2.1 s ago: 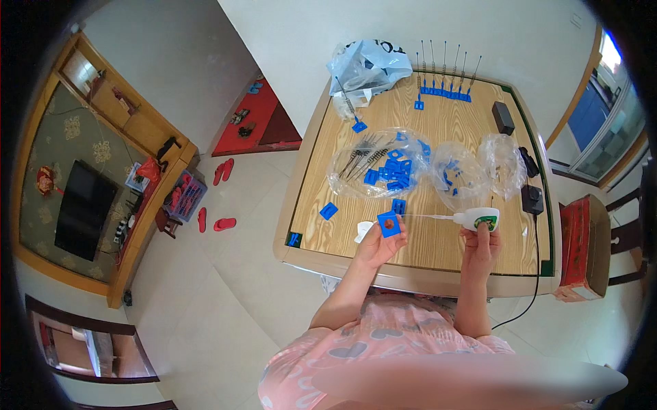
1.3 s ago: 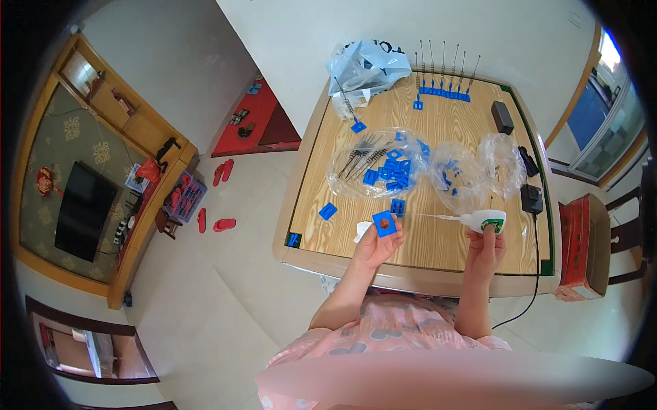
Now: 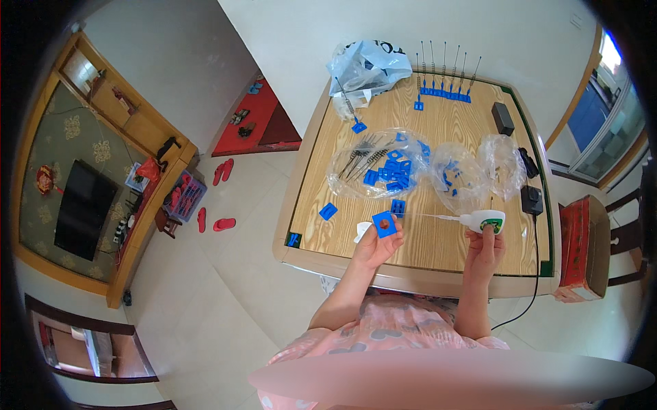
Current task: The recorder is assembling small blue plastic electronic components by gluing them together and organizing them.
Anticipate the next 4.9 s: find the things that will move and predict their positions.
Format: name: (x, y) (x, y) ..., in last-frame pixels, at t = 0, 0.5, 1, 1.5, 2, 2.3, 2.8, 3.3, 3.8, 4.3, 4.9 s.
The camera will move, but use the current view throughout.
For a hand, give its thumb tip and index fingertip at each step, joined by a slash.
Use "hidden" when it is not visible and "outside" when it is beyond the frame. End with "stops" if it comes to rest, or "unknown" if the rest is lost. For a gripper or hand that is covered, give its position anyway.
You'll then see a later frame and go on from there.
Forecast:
white glue bottle with green label: hidden (487, 221) (481, 226) (479, 226) (483, 226) (489, 227) (489, 228) (489, 227) (479, 228) (487, 227) (523, 226)
left hand: (367, 227)/(393, 215) (367, 227)/(392, 215) (367, 224)/(389, 213) (366, 223)/(388, 212) (366, 224)/(388, 213) (363, 224)/(386, 214) (362, 226)/(384, 216) (362, 227)/(385, 216) (364, 226)/(386, 216) (363, 226)/(385, 216) (361, 236)/(387, 229)

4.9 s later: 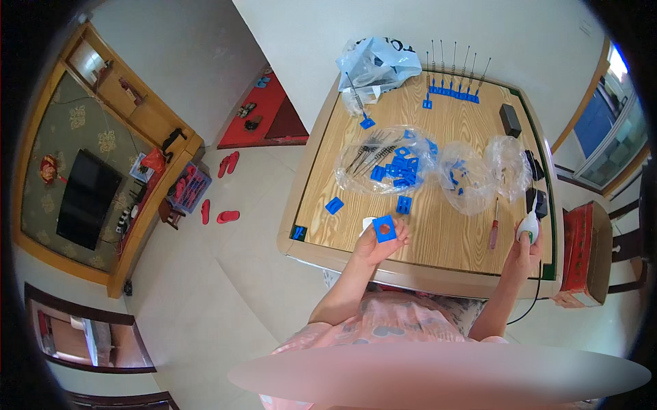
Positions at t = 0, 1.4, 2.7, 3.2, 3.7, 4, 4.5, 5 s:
white glue bottle with green label: (528, 228) (477, 247) (475, 248) (484, 246) (509, 231) stops
blue plastic cover with round hole: (384, 229) (387, 226) (387, 226) (385, 226) (381, 223) (380, 218) (379, 215) (394, 223)
left hand: (368, 230)/(394, 224) (370, 228)/(394, 222) (370, 229)/(395, 221) (368, 228)/(393, 222) (366, 226)/(390, 218) (364, 223)/(388, 212) (367, 219)/(385, 209) (384, 223)/(403, 214)
right hand: (524, 233)/(534, 219) (472, 254)/(476, 241) (471, 254)/(475, 243) (480, 252)/(484, 241) (505, 238)/(515, 224) (506, 231)/(514, 223) (504, 233)/(513, 226) (480, 238)/(474, 236)

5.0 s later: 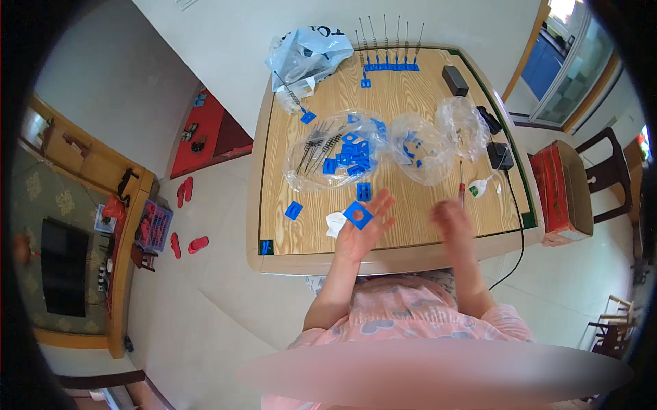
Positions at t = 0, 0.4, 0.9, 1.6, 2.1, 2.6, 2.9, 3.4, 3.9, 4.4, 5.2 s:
blue plastic cover with round hole: (357, 215) (380, 233) (397, 227) (424, 206) (424, 205) (424, 204) (424, 204) (425, 204) (424, 204) (423, 204) (352, 197)
blue plastic slotted housing: (363, 192) (363, 192) (363, 192) (383, 192) (378, 196) (377, 203) (377, 201) (372, 198) (372, 208) (374, 202) (346, 195)
left hand: (347, 218)/(365, 203) (367, 235)/(390, 222) (363, 217)/(380, 208) (385, 203)/(380, 195) (379, 203)/(372, 196) (372, 205)/(375, 196) (372, 206)/(376, 194) (368, 204)/(369, 191) (371, 214)/(370, 197) (374, 206)/(367, 197) (349, 204)/(345, 187)
right hand: (451, 207)/(444, 206) (396, 224)/(378, 229) (411, 223)/(396, 224) (432, 207)/(423, 202) (431, 206)/(423, 201) (432, 204)/(422, 200) (432, 205)/(424, 200) (432, 206)/(424, 200) (431, 206)/(423, 200) (430, 206)/(422, 201) (357, 206)/(353, 187)

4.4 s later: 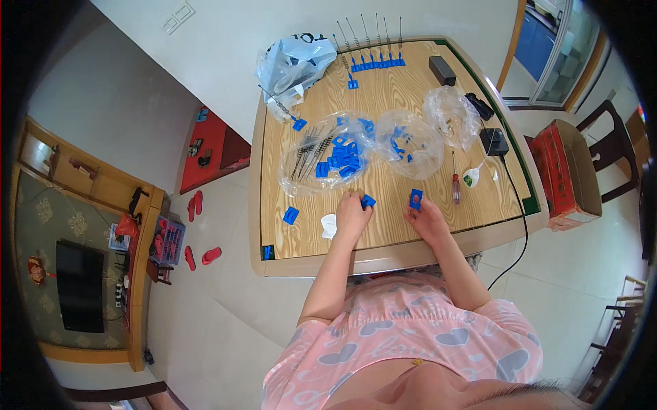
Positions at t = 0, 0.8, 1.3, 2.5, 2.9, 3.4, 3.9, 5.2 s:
blue plastic cover with round hole: (416, 199) (336, 199) (325, 198) stops
blue plastic slotted housing: (368, 202) (332, 199) (316, 202) stops
left hand: (369, 206)/(361, 198) (338, 206)/(333, 189) (327, 207)/(321, 190) stops
right hand: (423, 201)/(415, 196) (342, 208)/(336, 189) (328, 209)/(322, 192) (325, 209)/(314, 190) (326, 209)/(315, 191) stops

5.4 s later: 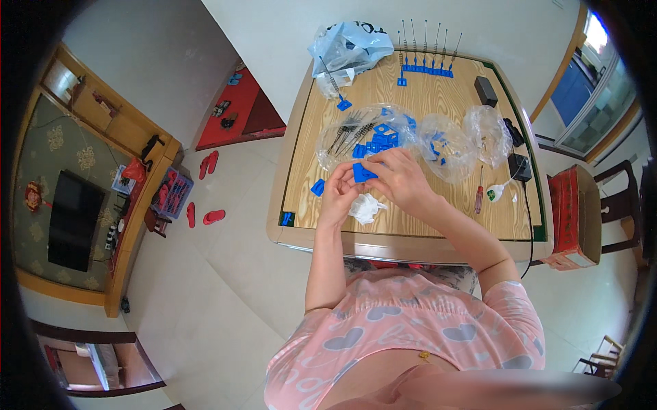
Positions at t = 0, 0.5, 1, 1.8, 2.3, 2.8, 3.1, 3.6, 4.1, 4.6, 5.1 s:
blue plastic cover with round hole: (364, 172) (364, 171) (364, 172) (367, 173) (368, 171) (393, 190) (395, 193) (396, 195) (396, 196) (389, 189) (391, 191)
blue plastic slotted housing: (362, 173) (363, 172) (362, 173) (365, 175) (368, 172) (393, 191) (394, 194) (396, 196) (396, 197) (388, 190) (391, 192)
left hand: (365, 183)/(360, 164) (360, 173)/(359, 161) (357, 172)/(357, 161) (357, 174)/(359, 162) (360, 172)/(362, 163) (388, 193)/(388, 185) (389, 196)/(389, 188) (390, 198)/(391, 190) (391, 197)/(391, 189) (383, 190)/(384, 188) (385, 192)/(385, 187)
right hand: (374, 185)/(368, 164) (374, 185)/(368, 164) (375, 181)/(371, 160) (380, 168)/(380, 164) (382, 174)/(381, 165) (402, 193)/(401, 184) (403, 196)/(402, 188) (399, 193)/(402, 191) (403, 191)/(403, 192) (410, 186)/(401, 183) (401, 194)/(399, 182)

